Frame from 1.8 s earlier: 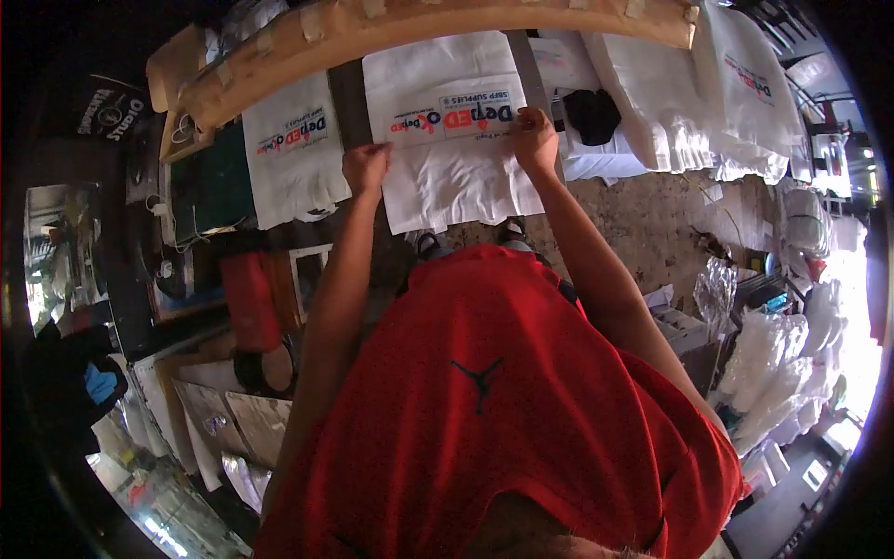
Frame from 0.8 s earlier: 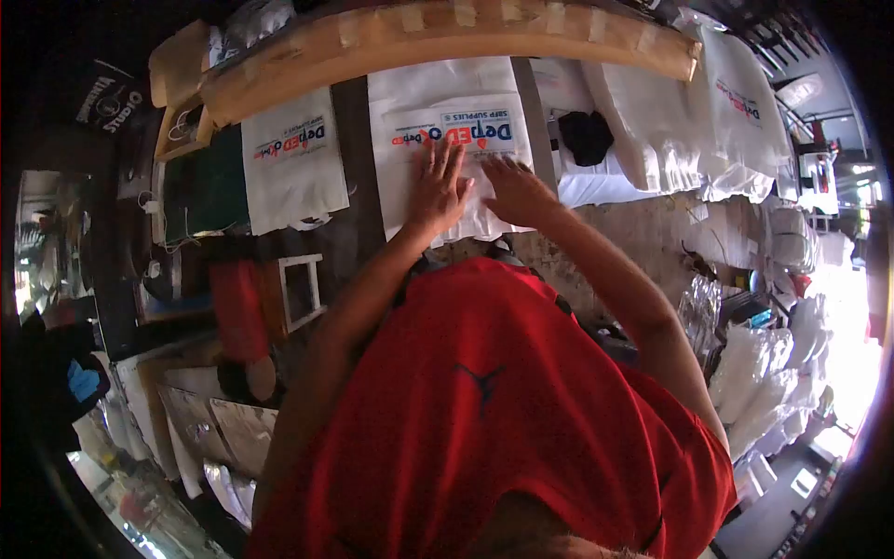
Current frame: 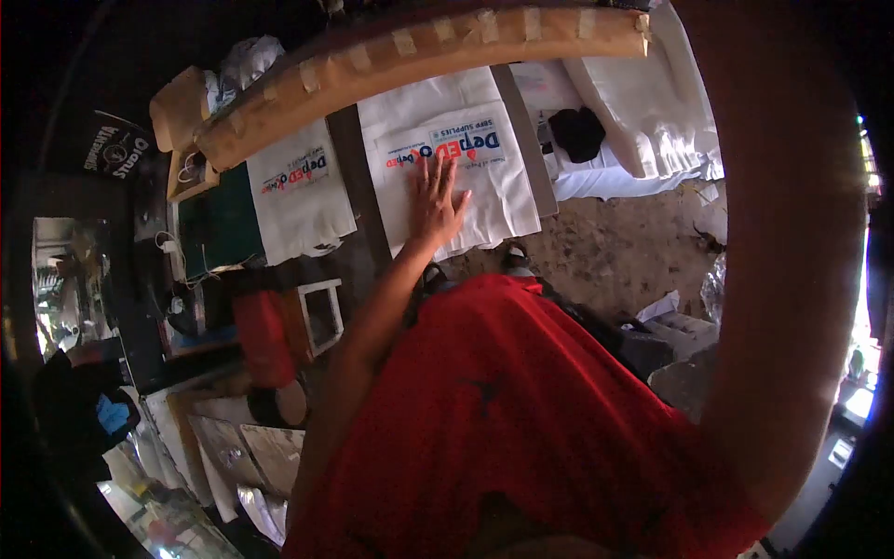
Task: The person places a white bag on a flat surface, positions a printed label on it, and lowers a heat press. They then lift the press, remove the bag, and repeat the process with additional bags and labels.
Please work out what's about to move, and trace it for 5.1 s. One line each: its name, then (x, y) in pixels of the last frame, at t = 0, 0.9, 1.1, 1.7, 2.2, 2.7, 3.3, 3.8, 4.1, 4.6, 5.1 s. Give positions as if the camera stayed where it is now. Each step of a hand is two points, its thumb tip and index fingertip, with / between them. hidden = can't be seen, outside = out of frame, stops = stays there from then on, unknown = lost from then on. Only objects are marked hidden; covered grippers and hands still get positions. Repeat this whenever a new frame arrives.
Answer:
printed logo transfer label: (444, 148) (482, 161) hidden hidden hidden hidden hidden hidden hidden hidden hidden
red heat press upper platen with handle: (412, 46) (437, 103) (444, 119) (427, 126) (442, 142) (448, 157) stops

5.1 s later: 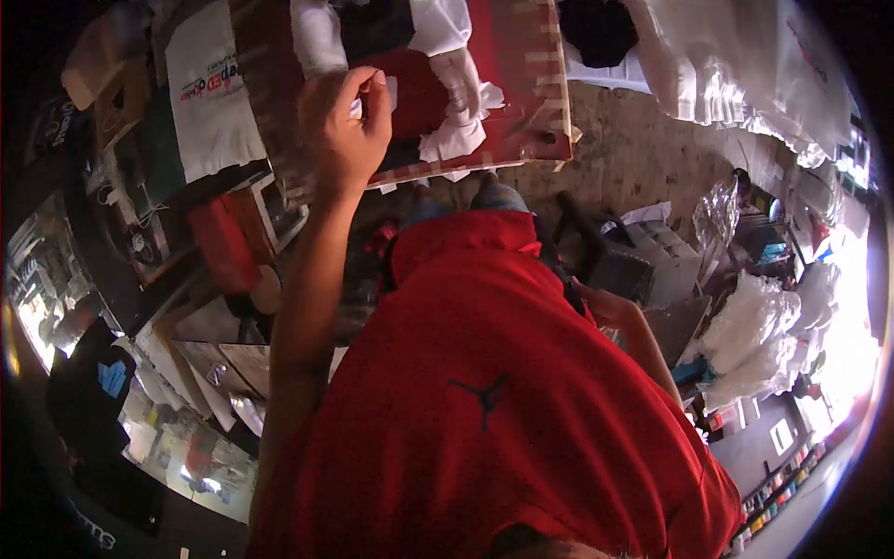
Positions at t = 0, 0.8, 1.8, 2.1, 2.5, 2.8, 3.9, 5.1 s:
red heat press upper platen with handle: (412, 70) (412, 70) (412, 70) (389, 17) (387, 11) (386, 12) (383, 32) (378, 18)
left hand: (381, 73)/(377, 74) (379, 80)/(372, 82) (364, 23)/outside (379, 10)/outside (375, 2)/outside outside outside (285, 284)/(293, 241)
right hand: (572, 277)/(559, 297) (551, 270)/(533, 276) (414, 154)/(424, 138) (380, 115)/(390, 108) (380, 120)/(386, 112) (380, 128)/(391, 122) (357, 175)/(406, 144) (629, 57)/(628, 48)

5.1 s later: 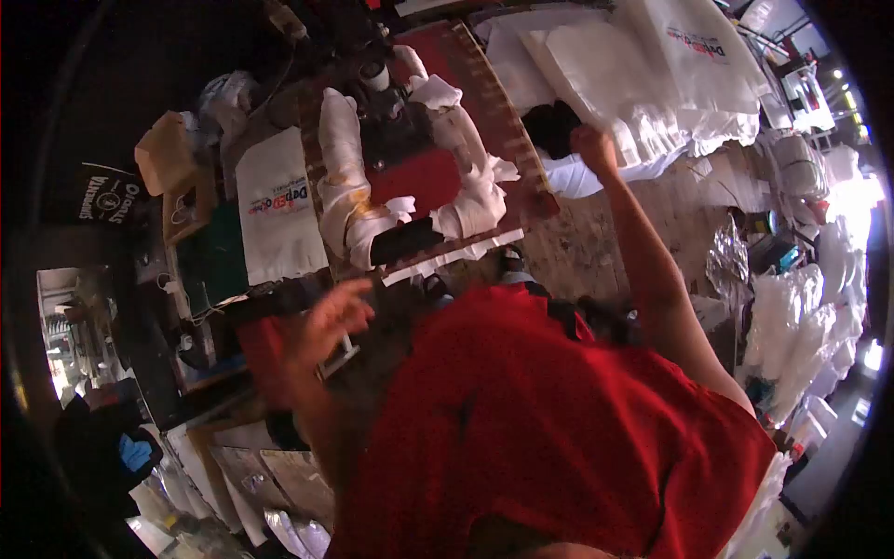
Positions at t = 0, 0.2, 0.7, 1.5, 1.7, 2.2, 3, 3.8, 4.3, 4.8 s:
white tote bag: (454, 257) (454, 257) (454, 257) (454, 257) (454, 257) (435, 214) (428, 194) (429, 188) (432, 188) (427, 178)
black cap: (550, 129) (550, 124) (569, 138) (529, 257) (482, 245) (467, 205) (447, 156) (465, 147) (378, 192) (499, 120)
left hand: (357, 304)/(363, 281) (413, 340)/(411, 317) (486, 299)/(497, 290) (539, 267)/(527, 236) (485, 225)/(482, 216) (421, 261)/(405, 237) (426, 271)/(407, 244) (424, 274)/(406, 246) (427, 276)/(409, 244) (445, 264)/(422, 232)
right hand: (571, 135)/(568, 129) (555, 145)/(546, 122) (586, 143)/(580, 138) (547, 225)/(523, 224) (481, 279)/(486, 209) (430, 171)/(433, 147) (423, 137)/(429, 120) (450, 148)/(455, 129) (351, 199)/(345, 186) (488, 113)/(498, 101)

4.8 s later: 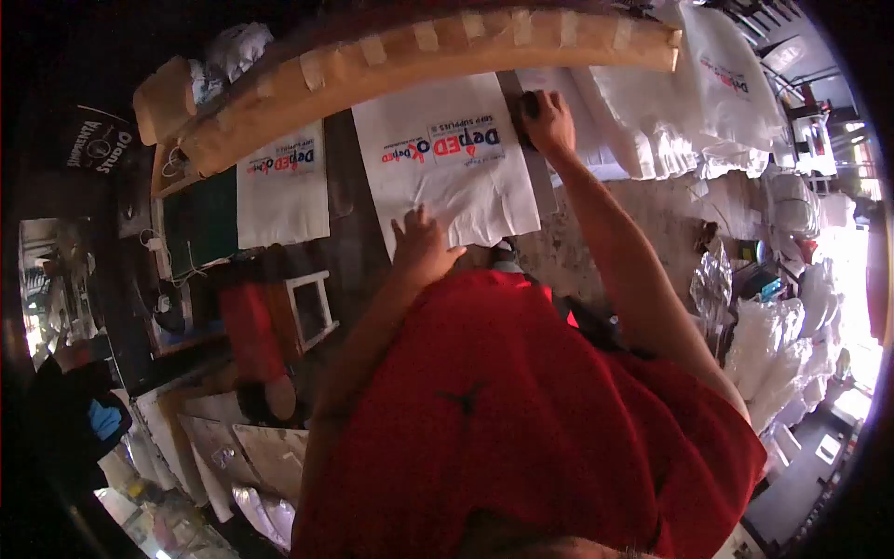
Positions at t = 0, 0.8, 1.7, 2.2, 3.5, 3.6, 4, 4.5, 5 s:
white tote bag: (447, 158) (426, 160) (348, 187) (238, 190) (247, 184) (252, 182) (271, 184) (286, 179) (286, 179)
printed logo transfer label: (441, 145) (437, 145) (396, 151) (273, 167) stops
black cap: (531, 112) (580, 142) stops
white tote bag: hidden (633, 123) (633, 123) (633, 123) (633, 123) (633, 123) (633, 123) (633, 123) (654, 101)
left hand: (460, 248)/(441, 212) (485, 195)/(485, 171) (318, 223)/(316, 227) (238, 232)/(235, 229) (281, 231)/(288, 238) (283, 230)/(288, 236) (278, 232)/(285, 229) (336, 262)/(330, 256) (403, 306)/(402, 301)
right hand: (524, 103)/(536, 93) (561, 180)/(555, 185) (457, 213)/(456, 197) (309, 225)/(311, 221) (442, 257)/(442, 257) (480, 236)/(479, 236) (593, 201)/(595, 199) (633, 145)/(650, 127) (632, 141)/(642, 131)

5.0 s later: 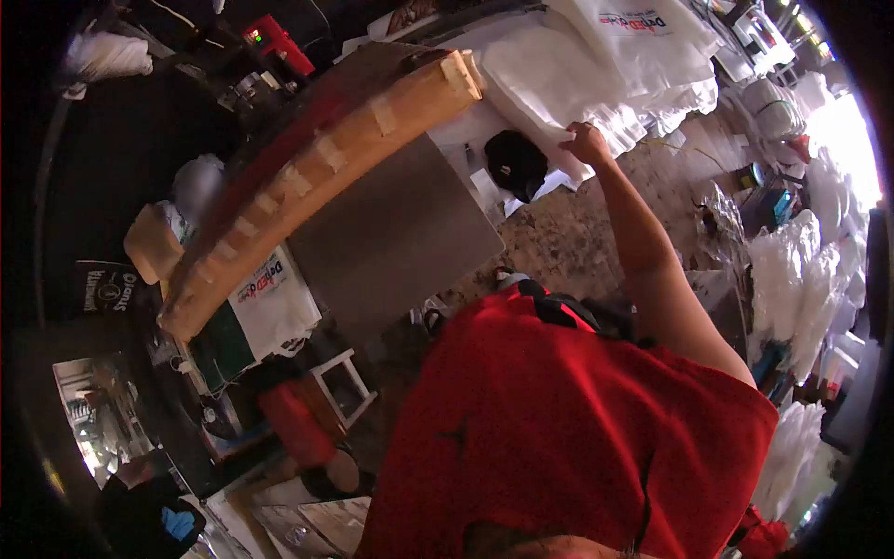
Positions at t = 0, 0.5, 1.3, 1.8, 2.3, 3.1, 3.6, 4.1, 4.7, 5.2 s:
white tote bag: (559, 95) (581, 93) (572, 279) (385, 252) (378, 247) (381, 245) (375, 249) (377, 246) (380, 240) (382, 240)
left hand: (407, 371)/(407, 366) (432, 341)/(441, 333) (510, 247)/(513, 230) (347, 271)/(336, 265) (340, 262)/(325, 266) (330, 259)/(326, 270) (383, 333)/(387, 326) (395, 320)/(402, 325) (383, 317)/(390, 321) (373, 325)/(380, 335)
right hand: (562, 141)/(570, 126) (667, 76)/(660, 69) (678, 279)/(639, 255) (470, 315)/(463, 311) (473, 277)/(467, 280) (475, 268)/(478, 275) (455, 295)/(454, 296) (458, 281)/(461, 292) (466, 269)/(467, 274) (472, 265)/(474, 272)

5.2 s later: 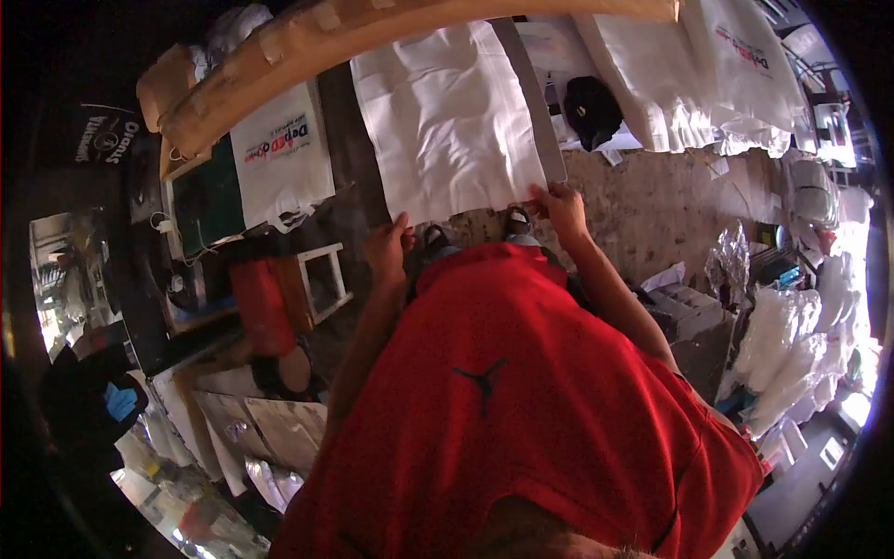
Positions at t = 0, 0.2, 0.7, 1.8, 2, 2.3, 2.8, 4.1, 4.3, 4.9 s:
red heat press upper platen with handle: (377, 21) (377, 21) (372, 11) (472, 67) (472, 64) (469, 64) (487, 75) (448, 97) stops
white tote bag: (447, 123) (454, 120) (462, 214) stops
printed logo transfer label: hidden hidden hidden (536, 41) (536, 41) (543, 38) (628, 81) (569, 247) (538, 223) (457, 177)
left hand: (403, 211)/(405, 225) (334, 215)/(339, 227) unknown
right hand: (534, 183)/(531, 191) (548, 180)/(542, 194) (584, 138)/(579, 143) (552, 63)/(558, 57) (541, 70)/(558, 62) (555, 61)/(562, 59) (648, 81)/(642, 80) (608, 282)/(607, 266) (596, 233)/(594, 224) (520, 130)/(524, 111)

